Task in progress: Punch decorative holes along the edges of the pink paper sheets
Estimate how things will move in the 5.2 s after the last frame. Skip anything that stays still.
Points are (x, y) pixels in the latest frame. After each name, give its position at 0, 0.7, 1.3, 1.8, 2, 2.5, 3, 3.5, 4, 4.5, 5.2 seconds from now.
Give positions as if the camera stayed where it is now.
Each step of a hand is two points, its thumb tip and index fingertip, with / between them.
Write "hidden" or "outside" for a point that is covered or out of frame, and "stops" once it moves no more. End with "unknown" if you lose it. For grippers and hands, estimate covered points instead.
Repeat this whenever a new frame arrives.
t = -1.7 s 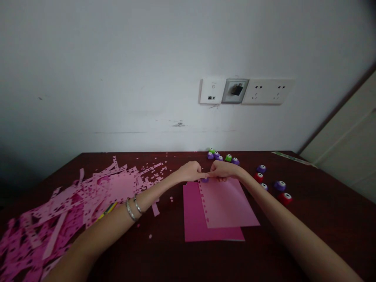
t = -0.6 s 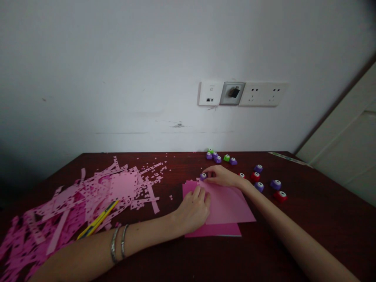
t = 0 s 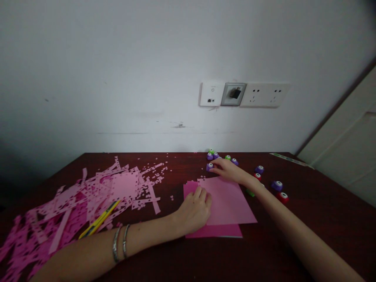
light pink paper sheet: (227, 201) (224, 198) (225, 200) (215, 206) stops
purple craft punch: (210, 167) (262, 197) (267, 204) (267, 205) (267, 205) (267, 205) (267, 205) (267, 205) (267, 205) hidden hidden
purple craft punch: (218, 160) (218, 160) (218, 160) (218, 160) (218, 160) (218, 160) (218, 160) (219, 159) (212, 162) (205, 177) (204, 177)
left hand: (207, 205)/(209, 196) (207, 207)/(207, 202) (209, 207)/(209, 200) (199, 217)/(204, 203) (200, 216)/(204, 202) (199, 161)/(202, 160) (214, 163)/(213, 165) (219, 164)/(216, 163) (213, 167)/(212, 167) (203, 181)/(202, 180) (195, 186)/(193, 182)
right hand: (210, 169)/(212, 171) (264, 201)/(261, 197) (272, 210)/(269, 204) (257, 191)/(256, 192) (245, 181)/(243, 184) (222, 161)/(226, 162) (224, 162)/(221, 163) (221, 163)/(219, 163) (214, 166)/(213, 164) (208, 178)/(205, 177) (213, 186)/(215, 182)

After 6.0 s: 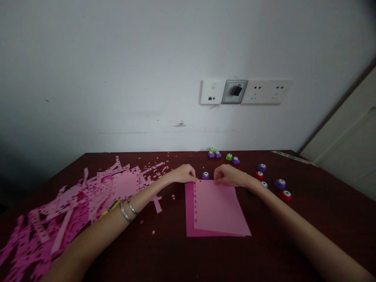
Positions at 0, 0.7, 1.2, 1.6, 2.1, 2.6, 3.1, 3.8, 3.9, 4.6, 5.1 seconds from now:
left hand: (198, 180)/(193, 182) (198, 180)/(194, 182) (198, 179)/(194, 181) (198, 177)/(194, 179) (197, 170)/(192, 174) (209, 165)/(200, 173) (213, 172)/(201, 178) (214, 173)/(202, 178) (215, 172)/(202, 178) (212, 172)/(200, 178) (209, 173)/(199, 177)
right hand: (218, 181)/(217, 183) (220, 180)/(217, 183) (221, 178)/(217, 181) (219, 176)/(216, 178) (214, 170)/(215, 172) (202, 171)/(214, 180) (202, 175)/(211, 182) (200, 175)/(211, 181) unknown

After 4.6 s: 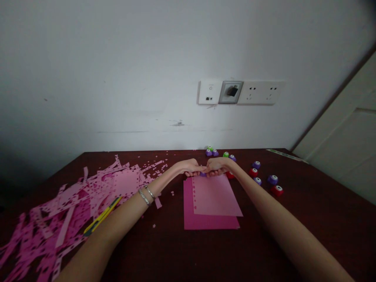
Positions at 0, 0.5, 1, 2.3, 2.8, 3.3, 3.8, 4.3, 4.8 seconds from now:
light pink paper sheet: (215, 195) (215, 195) (217, 196) (216, 195) (213, 198) (212, 201) stops
purple craft punch: (203, 173) (203, 174) (203, 173) (235, 162) (240, 166) (246, 170) stops
left hand: (210, 169)/(199, 175) (207, 171)/(198, 174) (202, 194)/(208, 190) (202, 194)/(207, 189) (197, 198)/(203, 195) (201, 201)/(205, 198) (203, 155)/(204, 154) stops
right hand: (197, 174)/(209, 177) (198, 171)/(211, 178) (205, 170)/(208, 170) (235, 164)/(237, 164) (242, 169)/(243, 168) (250, 172)/(248, 170) (219, 156)/(220, 159) (209, 154)/(213, 153) (208, 154)/(211, 155)

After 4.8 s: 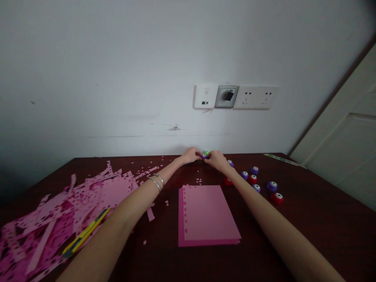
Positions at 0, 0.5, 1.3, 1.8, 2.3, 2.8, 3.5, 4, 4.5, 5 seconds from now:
purple craft punch: (203, 156) (198, 167) (196, 180) stops
left hand: (202, 159)/(203, 158) (198, 169)/(200, 166) (196, 184)/(196, 180) (187, 191)/(183, 186) (186, 192)/(185, 186) (187, 185)/(182, 188) (186, 189)/(178, 189) (186, 189)/(177, 188) (186, 186)/(178, 187) (185, 184)/(178, 186)
right hand: (205, 160)/(208, 160) (201, 170)/(201, 169) (200, 183)/(198, 182) (211, 190)/(210, 184) (212, 191)/(213, 187) (208, 186)/(210, 188) (210, 186)/(212, 189) (209, 185)/(212, 188) (208, 183)/(212, 186) (208, 182)/(212, 185)

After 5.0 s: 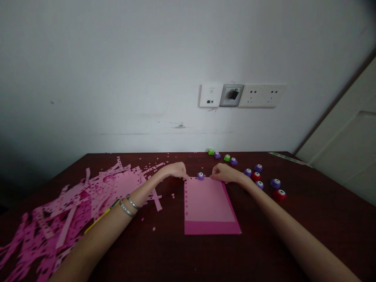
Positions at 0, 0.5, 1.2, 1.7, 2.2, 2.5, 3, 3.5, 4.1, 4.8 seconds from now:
purple craft punch: (200, 176) (200, 176) (200, 176) (201, 176) (200, 177) (200, 177) (201, 176) (200, 175) (225, 176) (240, 190)
left hand: (190, 179)/(183, 181) (189, 179)/(183, 180) (198, 167)/(188, 172) (204, 174)/(196, 178) (204, 176)/(196, 178) (205, 176)/(195, 177) (210, 201)/(207, 194) (214, 212)/(209, 200) (213, 215)/(209, 205) (216, 194)/(208, 188)
right hand: (212, 178)/(216, 181) (212, 177)/(216, 180) (201, 167)/(213, 175) (197, 174)/(208, 179) (196, 175)/(207, 180) (199, 174)/(208, 180) (201, 171)/(205, 173) (202, 177)/(200, 174) (225, 178)/(226, 175) (242, 185)/(242, 182)

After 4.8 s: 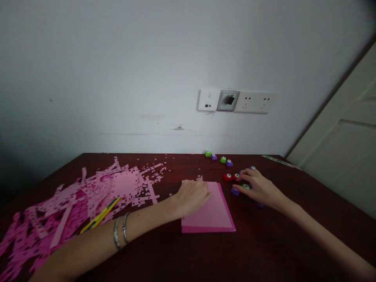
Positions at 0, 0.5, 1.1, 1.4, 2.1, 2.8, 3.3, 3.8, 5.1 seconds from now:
purple craft punch: (229, 163) (229, 163) (229, 162) (229, 162) (208, 163) (199, 176) stops
left hand: (212, 193)/(205, 188) (217, 165)/(219, 167) (221, 167)/(222, 169) (221, 165)/(222, 168) (206, 167)/(208, 163) (199, 179)/(196, 177) (197, 180)/(195, 179) (190, 189)/(185, 181) (184, 183)/(181, 184)
right hand: (236, 186)/(237, 183) (231, 165)/(236, 166) (227, 165)/(233, 166) (229, 164)/(233, 166) (210, 167)/(212, 167) (202, 179)/(201, 176) (203, 180)/(200, 177) (211, 184)/(211, 181) (211, 181)/(211, 184)

